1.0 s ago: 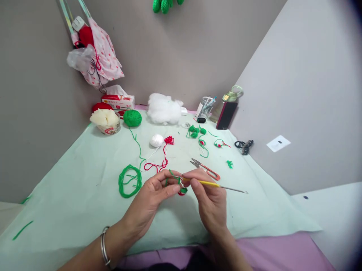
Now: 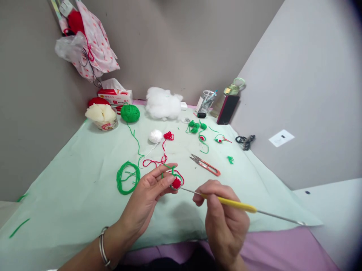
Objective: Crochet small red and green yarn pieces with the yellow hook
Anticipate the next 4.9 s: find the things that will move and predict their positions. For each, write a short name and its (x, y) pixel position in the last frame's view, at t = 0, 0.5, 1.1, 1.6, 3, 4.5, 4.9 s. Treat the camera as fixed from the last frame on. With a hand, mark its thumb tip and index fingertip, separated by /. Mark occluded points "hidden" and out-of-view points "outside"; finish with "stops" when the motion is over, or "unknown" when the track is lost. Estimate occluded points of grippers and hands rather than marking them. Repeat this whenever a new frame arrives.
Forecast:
yellow crochet hook: (232, 203) (219, 216) (202, 224) (214, 228) (222, 222) (187, 235) (188, 233)
red, white and green crochet piece: (176, 183) (177, 183) (180, 187) (180, 191) (185, 197) (177, 193) (177, 191)
left hand: (178, 172)/(178, 165) (179, 177)/(177, 169) (178, 175)/(178, 170) (177, 175)/(173, 167) (191, 199)/(176, 163) (182, 184)/(178, 165) (178, 177)/(172, 160)
right hand: (208, 193)/(199, 193) (195, 199)/(185, 198) (185, 194)/(181, 189) (190, 203)/(184, 199) (203, 209)/(193, 203) (181, 214)/(168, 208) (182, 214)/(169, 207)

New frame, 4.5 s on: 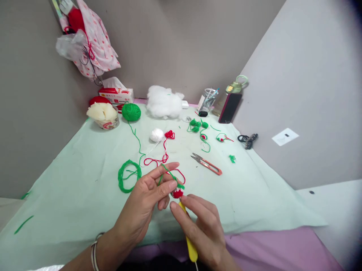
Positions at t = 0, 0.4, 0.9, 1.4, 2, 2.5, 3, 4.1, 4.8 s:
yellow crochet hook: (188, 233) (189, 231) (191, 227) (219, 221) (225, 213) (221, 206) (218, 213) (225, 189) (209, 186)
red, white and green crochet piece: (178, 191) (177, 190) (180, 188) (182, 187) (183, 190) (183, 194) (185, 192) (185, 192) (189, 201)
left hand: (183, 182)/(179, 163) (179, 176)/(172, 159) (181, 179)/(174, 158) (180, 183)/(177, 162) (182, 186)/(177, 163) (185, 190)/(171, 156) (188, 193)/(174, 160) (185, 191)/(188, 174) (186, 191)/(186, 197)
right hand: (182, 212)/(169, 207) (183, 212)/(170, 205) (187, 208)/(176, 199) (195, 200)/(189, 199) (198, 200)/(189, 200) (196, 197)/(188, 197) (194, 196)/(189, 192) (217, 185)/(208, 188) (206, 181)/(199, 186)

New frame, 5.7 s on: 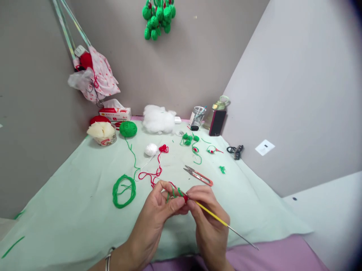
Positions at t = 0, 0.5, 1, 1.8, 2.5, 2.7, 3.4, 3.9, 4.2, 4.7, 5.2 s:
yellow crochet hook: (212, 214) (229, 208) (234, 204) (215, 198) (223, 194) (221, 210) (220, 203) (214, 211) (214, 209) (216, 212) (217, 221)
red, white and green crochet piece: (182, 196) (198, 200) (208, 205) (207, 213) (200, 199) (190, 210) (192, 198) (189, 199) stops
left hand: (187, 193)/(174, 193) (202, 197)/(195, 203) (204, 195)/(199, 199) (188, 192)/(185, 203) (157, 171)/(170, 171) (167, 160)/(184, 166) (188, 200)/(189, 183) (186, 191)/(184, 176) (185, 198)/(196, 183) (186, 197)/(186, 177) (189, 197)/(187, 179)
right hand: (189, 198)/(187, 198) (202, 196)/(201, 195) (216, 199)/(211, 198) (210, 200)/(208, 202) (207, 189)/(204, 189) (198, 202)/(196, 201) (196, 191)/(194, 191) (189, 196)/(191, 196) (191, 195)/(189, 196) (192, 196)/(189, 194) (194, 199)/(189, 197)

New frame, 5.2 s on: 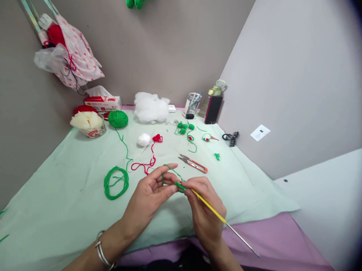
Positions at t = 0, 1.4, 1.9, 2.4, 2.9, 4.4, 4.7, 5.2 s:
yellow crochet hook: (209, 207) (208, 209) (214, 208) (216, 212) (220, 215) (216, 253) (220, 250) (220, 221)
red, white and green crochet piece: (181, 186) (181, 194) (179, 192) (179, 189) stops
left hand: (181, 185)/(180, 167) (183, 191)/(183, 170) (181, 190)/(177, 166) (178, 189)/(176, 170) (172, 188)/(175, 177) (167, 189)/(177, 184) (168, 190)/(180, 187) (171, 189)/(179, 181)
right hand: (187, 186)/(181, 185) (184, 194)/(181, 193) (189, 194)/(184, 191) (196, 195)/(188, 192) (200, 204)/(190, 199) (187, 225)/(180, 211) (194, 220)/(181, 211) (196, 205)/(184, 201)

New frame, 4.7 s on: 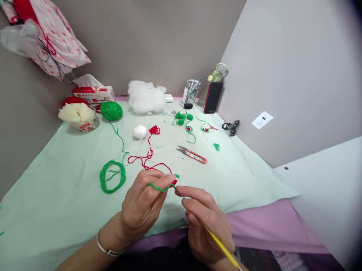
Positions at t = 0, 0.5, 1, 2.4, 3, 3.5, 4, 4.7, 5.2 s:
yellow crochet hook: (220, 244) (220, 213) (209, 244) (217, 223) (227, 196) (220, 186) (218, 191) (226, 188) (225, 191)
red, white and green crochet piece: (174, 181) (176, 180) (177, 180) (181, 188) (173, 183) (181, 186) (185, 190) (182, 189) (182, 190)
left hand: (164, 183)/(177, 179) (168, 182)/(176, 173) (173, 182)/(173, 160) (183, 185)/(182, 164) (174, 184)/(174, 160) (183, 186)/(180, 166) (186, 187)/(185, 168) (184, 183)/(183, 174) (184, 184)/(181, 180)
right hand: (193, 213)/(178, 204) (194, 197)/(181, 194) (184, 203)/(176, 196) (189, 197)/(183, 193) (202, 189)/(195, 189) (204, 181)/(198, 183) (195, 182)/(189, 183) (204, 179)/(195, 179) (203, 182)/(195, 185)

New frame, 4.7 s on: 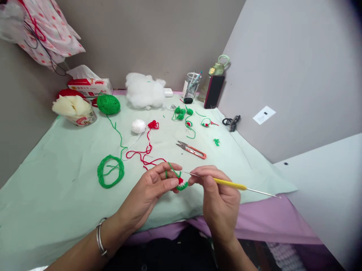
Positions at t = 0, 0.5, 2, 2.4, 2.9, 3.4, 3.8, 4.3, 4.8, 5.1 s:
yellow crochet hook: (227, 183) (226, 185) (224, 193) (233, 189) (230, 189) (224, 199) (223, 192) (191, 217) (211, 185) (206, 195)
left hand: (184, 178)/(182, 169) (183, 178)/(181, 175) (185, 177)/(184, 166) (185, 177)/(181, 172) (185, 177)/(180, 176) (185, 179)/(179, 178) (185, 180)/(181, 162) (184, 181)/(173, 152) (183, 177)/(178, 157) (178, 171)/(178, 159)
right hand: (205, 174)/(195, 174) (203, 177)/(195, 179) (197, 180)/(189, 180) (208, 178)/(199, 179) (204, 179)/(195, 182) (197, 185)/(188, 186) (196, 181)/(187, 182) (183, 190)/(173, 181) (190, 176)/(180, 175) (188, 180)/(178, 173)

